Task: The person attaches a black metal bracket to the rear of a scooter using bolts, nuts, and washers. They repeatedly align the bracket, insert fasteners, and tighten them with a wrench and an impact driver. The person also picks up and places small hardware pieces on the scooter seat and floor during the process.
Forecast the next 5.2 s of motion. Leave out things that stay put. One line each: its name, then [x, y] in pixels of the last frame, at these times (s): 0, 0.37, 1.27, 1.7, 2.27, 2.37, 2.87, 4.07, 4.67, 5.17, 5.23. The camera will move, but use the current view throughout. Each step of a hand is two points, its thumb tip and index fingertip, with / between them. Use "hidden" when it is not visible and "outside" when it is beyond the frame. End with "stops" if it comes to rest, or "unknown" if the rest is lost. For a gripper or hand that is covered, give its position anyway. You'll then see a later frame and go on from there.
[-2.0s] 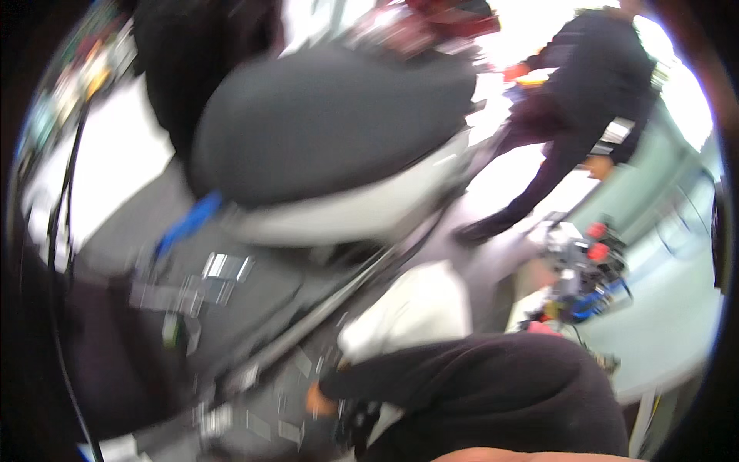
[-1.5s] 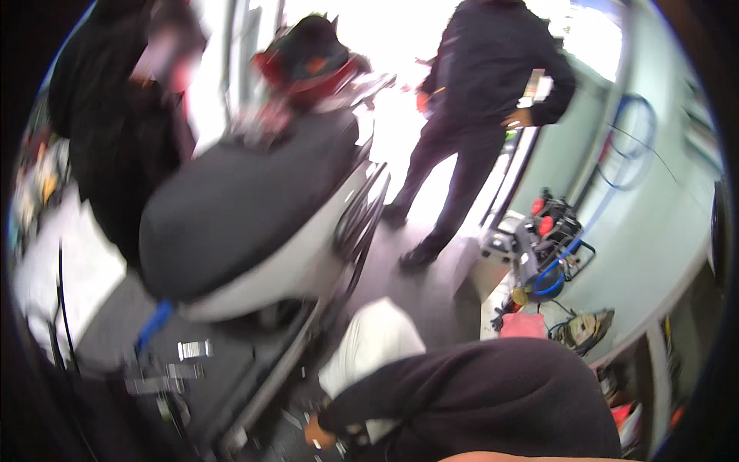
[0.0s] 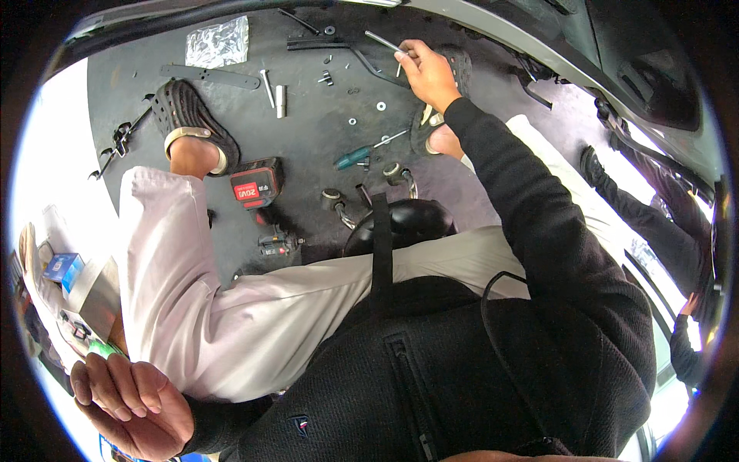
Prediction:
long silver bolt: [386, 43] [344, 103] [343, 111] stops
bent black metal support arm: [346, 46] [346, 46] [305, 206] [344, 168] [336, 138] [338, 138] [348, 143] stops
short silver threaded stud: hidden hidden hidden hidden hidden hidden [160, 321] hidden [453, 338] [451, 329] [455, 333]
left hand: [85, 408]/[90, 398] [85, 406]/[92, 400] [92, 413]/[98, 403] [93, 411]/[98, 400] [92, 411]/[82, 402] [99, 378]/[89, 362] [169, 294]/[156, 277] [189, 223]/[195, 224] [478, 325]/[487, 261] [467, 315]/[444, 226] [470, 315]/[447, 225]
right hand: [397, 55]/[402, 48] [365, 106]/[374, 92] [321, 199]/[329, 202] [361, 160]/[368, 168] [391, 145]/[391, 137] [391, 141]/[390, 132] [213, 147]/[208, 138] [230, 135]/[227, 124] [506, 332]/[521, 282] [458, 323]/[448, 308] [461, 324]/[450, 307]

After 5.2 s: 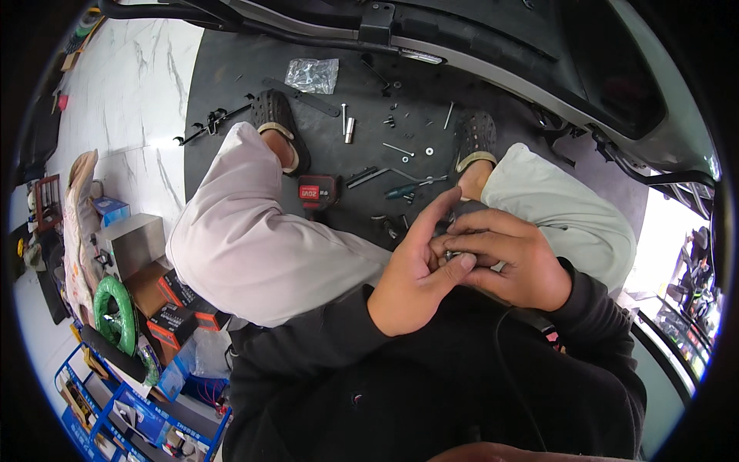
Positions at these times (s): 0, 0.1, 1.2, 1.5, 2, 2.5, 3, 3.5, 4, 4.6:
short silver threaded stud: [453, 255] [455, 257] [459, 89] hidden hidden hidden hidden hidden outside outside
left hand: [469, 261]/[455, 196] [472, 261]/[457, 195] outside outside outside outside unknown
right hand: [463, 277]/[452, 247] [465, 278]/[454, 246] [421, 125]/[381, 153] [398, 81]/[402, 140] [460, 77]/[461, 175] [417, 1]/[423, 85] [457, 5]/[457, 1] outside unknown

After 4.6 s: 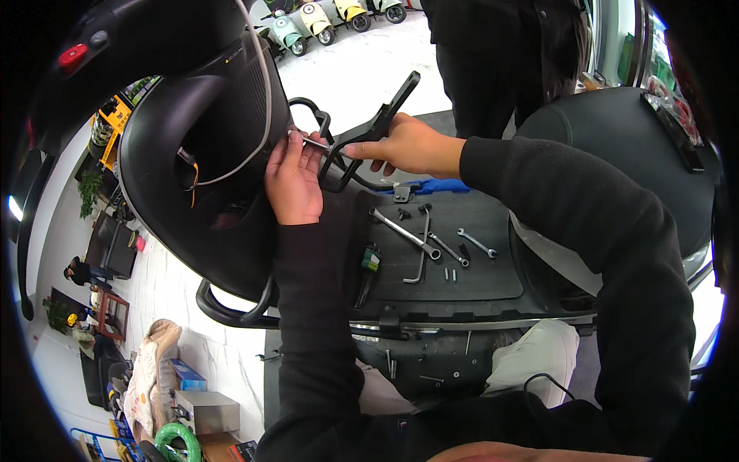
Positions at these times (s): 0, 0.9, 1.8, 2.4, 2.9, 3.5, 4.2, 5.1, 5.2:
right hand: [347, 153]/[366, 155] [343, 156]/[365, 154] [343, 157]/[364, 156] [341, 155]/[364, 157] [341, 158]/[366, 159] [343, 158]/[365, 156] [352, 161]/[373, 158] [356, 165]/[372, 173] [356, 165]/[371, 173]

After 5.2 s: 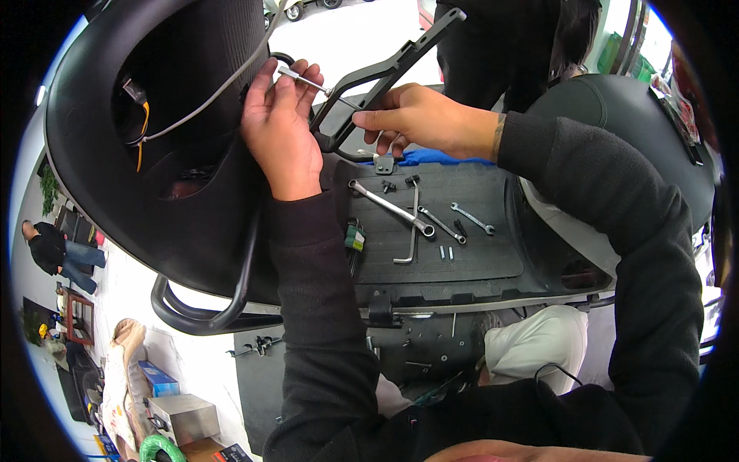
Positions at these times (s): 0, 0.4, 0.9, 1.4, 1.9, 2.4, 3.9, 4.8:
black metal frame bracket: [383, 80] [384, 76] [385, 76] [383, 76] [381, 77] [380, 77] [381, 75] [341, 129]
left hand: [284, 73]/[280, 63] [281, 73]/[271, 72] [289, 80]/[264, 76] [313, 85]/[293, 69] [323, 88]/[295, 65] [318, 90]/[298, 66] [292, 67]/[285, 57] [298, 56]/[306, 48]

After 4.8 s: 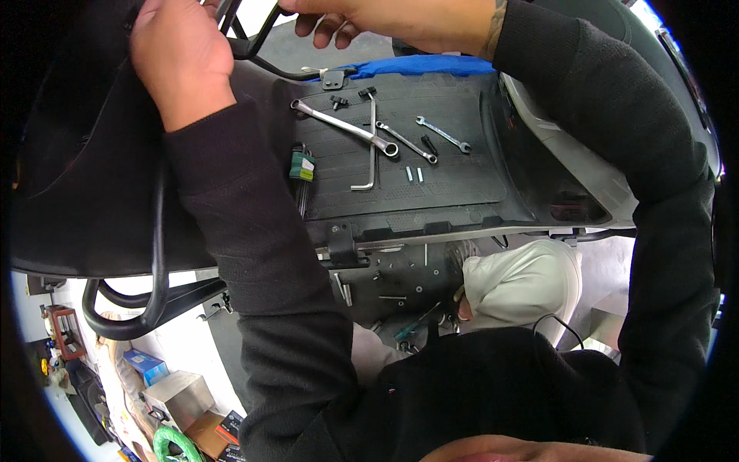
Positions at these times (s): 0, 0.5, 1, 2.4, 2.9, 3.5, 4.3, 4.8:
black metal frame bracket: [261, 29] [265, 25] outside outside outside outside outside outside
right hand: outside/[306, 27] outside/[306, 26] [299, 9]/[308, 28] outside/[302, 15] stops

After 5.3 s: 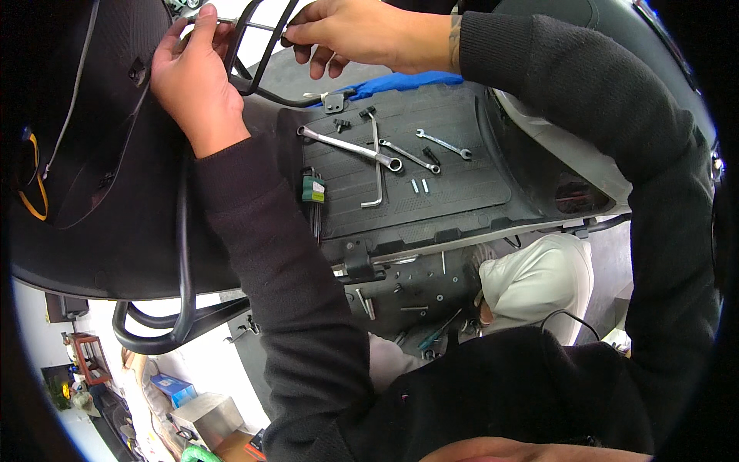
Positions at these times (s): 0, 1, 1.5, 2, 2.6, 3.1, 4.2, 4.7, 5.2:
small silver socket: [199, 20] [212, 16] [212, 19] [212, 17] [213, 25] [200, 32] [177, 47] hidden hidden
black metal frame bracket: [278, 23] [287, 12] [289, 9] [289, 11] [294, 9] [276, 5] [246, 10] [262, 19] [263, 18]
long silver through-bolt: [246, 24] [253, 26] [253, 25] [254, 25] [252, 35] [237, 41] [214, 46] [236, 41] [236, 45]
left hand: [206, 18]/[194, 17] [213, 15]/[210, 12] [212, 12]/[203, 8] [215, 11]/[193, 17] [206, 27]/[205, 23] [195, 29]/[195, 31] [170, 43]/[183, 38] [197, 31]/[204, 46] [204, 28]/[213, 44]
right hand: [289, 34]/[295, 54] [293, 36]/[293, 50] [293, 37]/[294, 51] [290, 35]/[294, 53] [294, 36]/[290, 55] [278, 41]/[275, 65] [262, 37]/[230, 47] [272, 39]/[241, 48] [272, 41]/[242, 49]

